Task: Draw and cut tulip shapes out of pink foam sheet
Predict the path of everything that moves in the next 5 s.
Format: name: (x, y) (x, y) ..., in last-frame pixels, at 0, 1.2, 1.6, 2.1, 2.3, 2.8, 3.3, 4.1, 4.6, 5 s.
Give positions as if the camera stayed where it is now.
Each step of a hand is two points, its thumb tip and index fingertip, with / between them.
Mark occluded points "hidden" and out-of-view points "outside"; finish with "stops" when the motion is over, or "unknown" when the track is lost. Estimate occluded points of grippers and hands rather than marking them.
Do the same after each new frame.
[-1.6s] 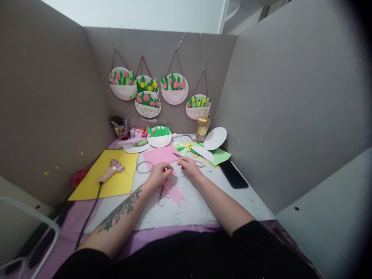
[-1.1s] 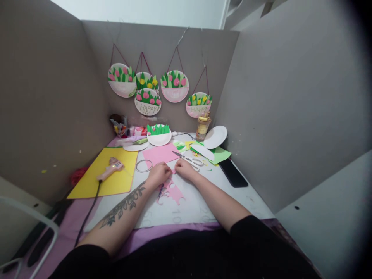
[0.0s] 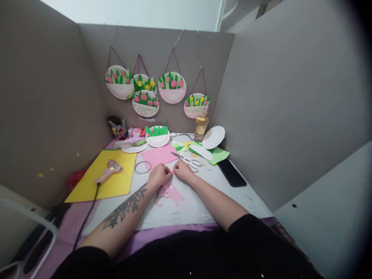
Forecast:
small pink foam tulip cutout: (172, 172) (172, 172) (173, 171) (171, 172) (171, 172) (170, 166) stops
left hand: (171, 174)/(170, 174) (171, 174)/(170, 174) (171, 174)/(170, 174) (168, 173)/(168, 174) (167, 172)/(168, 173) (170, 168)/(169, 170) (170, 165)/(169, 169) (170, 165)/(169, 166) (168, 167)/(168, 169) (171, 165)/(170, 168)

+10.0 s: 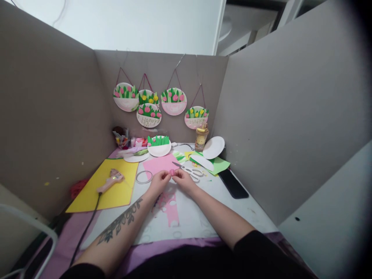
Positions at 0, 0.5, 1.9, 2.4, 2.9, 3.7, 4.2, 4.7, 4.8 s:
small pink foam tulip cutout: (173, 173) (172, 173) (175, 171) (174, 172) (180, 169) (190, 183) stops
pink hot glue gun: (112, 179) (112, 179) hidden (113, 177) (130, 181) (169, 191) stops
right hand: (172, 177)/(173, 177) (171, 178)/(172, 178) (176, 171)/(177, 174) (175, 172)/(177, 175) (185, 172)/(186, 173) (189, 185)/(188, 183) stops

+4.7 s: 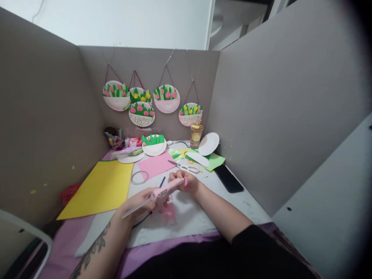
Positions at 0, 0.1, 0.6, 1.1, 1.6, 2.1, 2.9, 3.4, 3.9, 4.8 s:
small pink foam tulip cutout: (186, 181) (186, 181) (186, 179) (187, 178) (179, 163) (176, 151) (154, 143) stops
pink hot glue gun: (164, 191) (165, 191) (165, 192) (164, 193) (149, 180) (121, 178) (124, 181) hidden hidden hidden
left hand: (157, 208)/(166, 202) (157, 208)/(167, 202) (156, 208)/(166, 203) (156, 207)/(167, 203) (148, 188)/(150, 180) (120, 184)/(114, 185) (147, 150)/(148, 150) (154, 152)/(158, 153) (152, 151)/(158, 147) (154, 152)/(155, 150)
right hand: (185, 184)/(184, 182) (185, 184)/(184, 182) (185, 182)/(185, 181) (184, 180)/(185, 179) (179, 166)/(181, 166) (175, 152)/(178, 154) (154, 143)/(157, 144) (154, 145)/(156, 146) (154, 144)/(156, 146) (158, 144)/(155, 146)

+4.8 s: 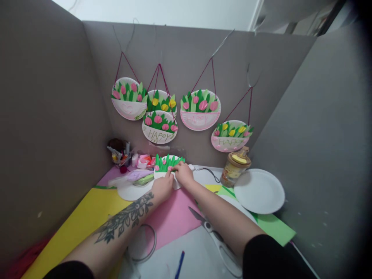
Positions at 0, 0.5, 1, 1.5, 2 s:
left hand: (169, 185)/(171, 180) (170, 185)/(171, 180) (168, 179)/(171, 168) stops
right hand: (176, 170)/(171, 170) (177, 171)/(172, 170) (187, 174)/(183, 168) (188, 174)/(184, 170) (189, 175)/(186, 171)

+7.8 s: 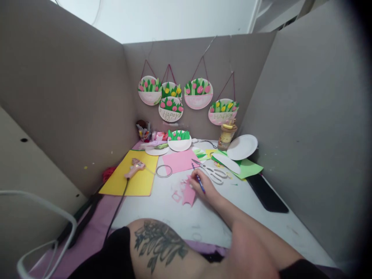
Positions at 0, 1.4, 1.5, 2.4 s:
pink foam piece with cut-out holes: (189, 193) (193, 182) (199, 176) (197, 179)
blue pen: (201, 183) (206, 172) (209, 171) (212, 169)
small ragged pink foam scrap: (176, 196) (176, 196) (176, 190) (174, 167)
right hand: (191, 180)/(193, 180) (200, 171)/(202, 170) (203, 170)/(204, 169) (206, 168)/(208, 167)

